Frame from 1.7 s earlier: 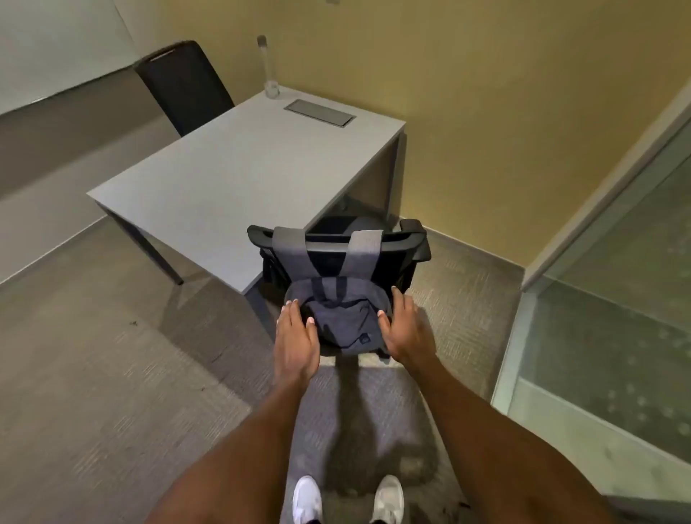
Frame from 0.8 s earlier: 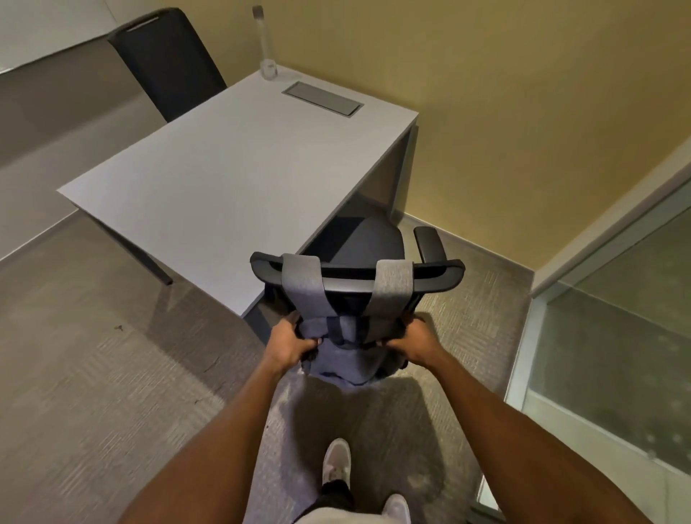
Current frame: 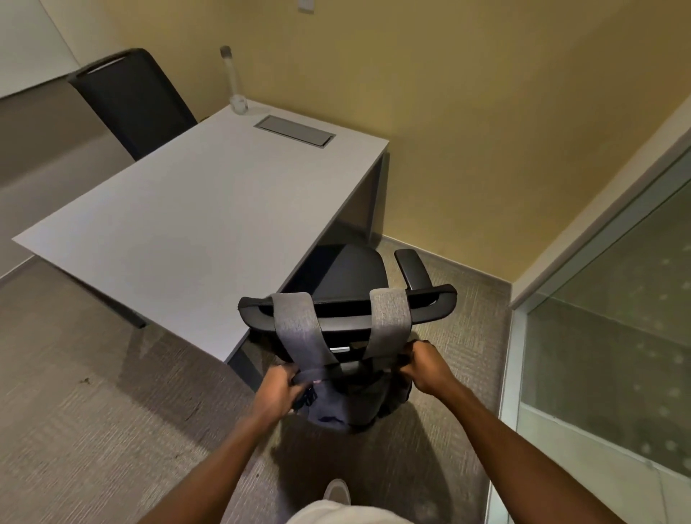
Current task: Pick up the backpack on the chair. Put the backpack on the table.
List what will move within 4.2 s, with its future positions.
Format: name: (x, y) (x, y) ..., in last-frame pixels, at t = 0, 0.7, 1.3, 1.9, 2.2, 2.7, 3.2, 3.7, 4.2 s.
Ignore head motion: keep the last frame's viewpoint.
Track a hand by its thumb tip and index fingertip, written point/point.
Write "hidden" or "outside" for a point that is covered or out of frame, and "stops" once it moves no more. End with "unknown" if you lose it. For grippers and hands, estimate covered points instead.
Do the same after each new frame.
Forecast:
gray backpack: (348, 384) (362, 411) (356, 390) (369, 429) (354, 440) (319, 435) (295, 440) (295, 481) (403, 508)
left hand: (309, 380)/(309, 383) (330, 367)/(325, 379) (336, 356)/(328, 371) (340, 393)/(342, 397) (333, 404)/(341, 412) (297, 408)/(308, 408) (273, 413)/(281, 417) (277, 447)/(281, 453) (362, 467)/(391, 466)
right hand: (397, 369)/(399, 361) (417, 355)/(411, 347) (424, 288)/(418, 279) (454, 348)/(456, 348) (411, 363)/(410, 375) (317, 304)/(321, 291) (269, 309)/(267, 294) (275, 380)/(270, 379) (481, 459)/(467, 424)

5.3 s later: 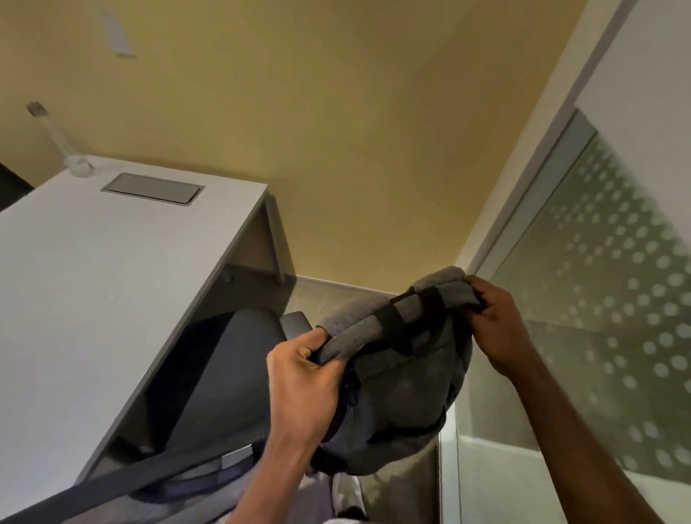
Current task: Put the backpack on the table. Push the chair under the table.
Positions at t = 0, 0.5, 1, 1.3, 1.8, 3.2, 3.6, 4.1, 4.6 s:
gray backpack: (394, 378) (340, 230) (274, 165) (235, 149) (206, 147) (218, 141) stops
left hand: (353, 342)/(355, 324) (300, 175)/(302, 174) (226, 129)/(233, 127) (178, 101)/(182, 100) (152, 85)/(156, 87) (223, 147)/(198, 147) (231, 164)/(205, 162) (253, 248)/(228, 241) (246, 314)/(221, 309)
right hand: (454, 299)/(440, 284) (373, 163)/(359, 148) (295, 123)/(281, 108) (254, 106)/(250, 100) (218, 100)/(224, 100) (247, 103)/(251, 106) (265, 125)/(267, 124) (298, 217)/(302, 208) (288, 284)/(290, 274)

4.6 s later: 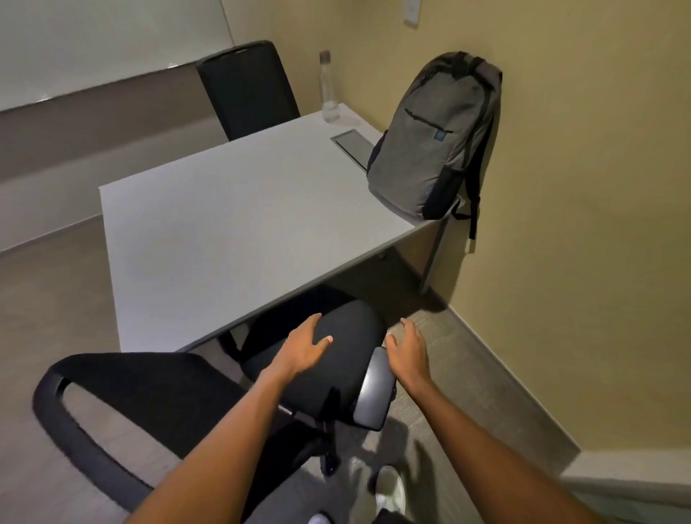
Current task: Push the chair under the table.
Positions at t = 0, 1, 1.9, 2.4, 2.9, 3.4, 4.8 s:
black office chair: (254, 400) (165, 452) (221, 421) (280, 384) (321, 354) (332, 329) (295, 311)
left hand: (331, 338)/(318, 314) (80, 433)/(111, 398) (160, 415)/(172, 402) (232, 384)/(232, 375) (293, 354)/(283, 360) (311, 310)/(302, 328) (267, 285)/(247, 277)
right hand: (390, 337)/(402, 325) (95, 475)/(156, 428) (213, 439)/(246, 423) (297, 383)/(313, 363) (351, 336)/(352, 320) (359, 287)/(358, 276) (309, 268)/(317, 245)

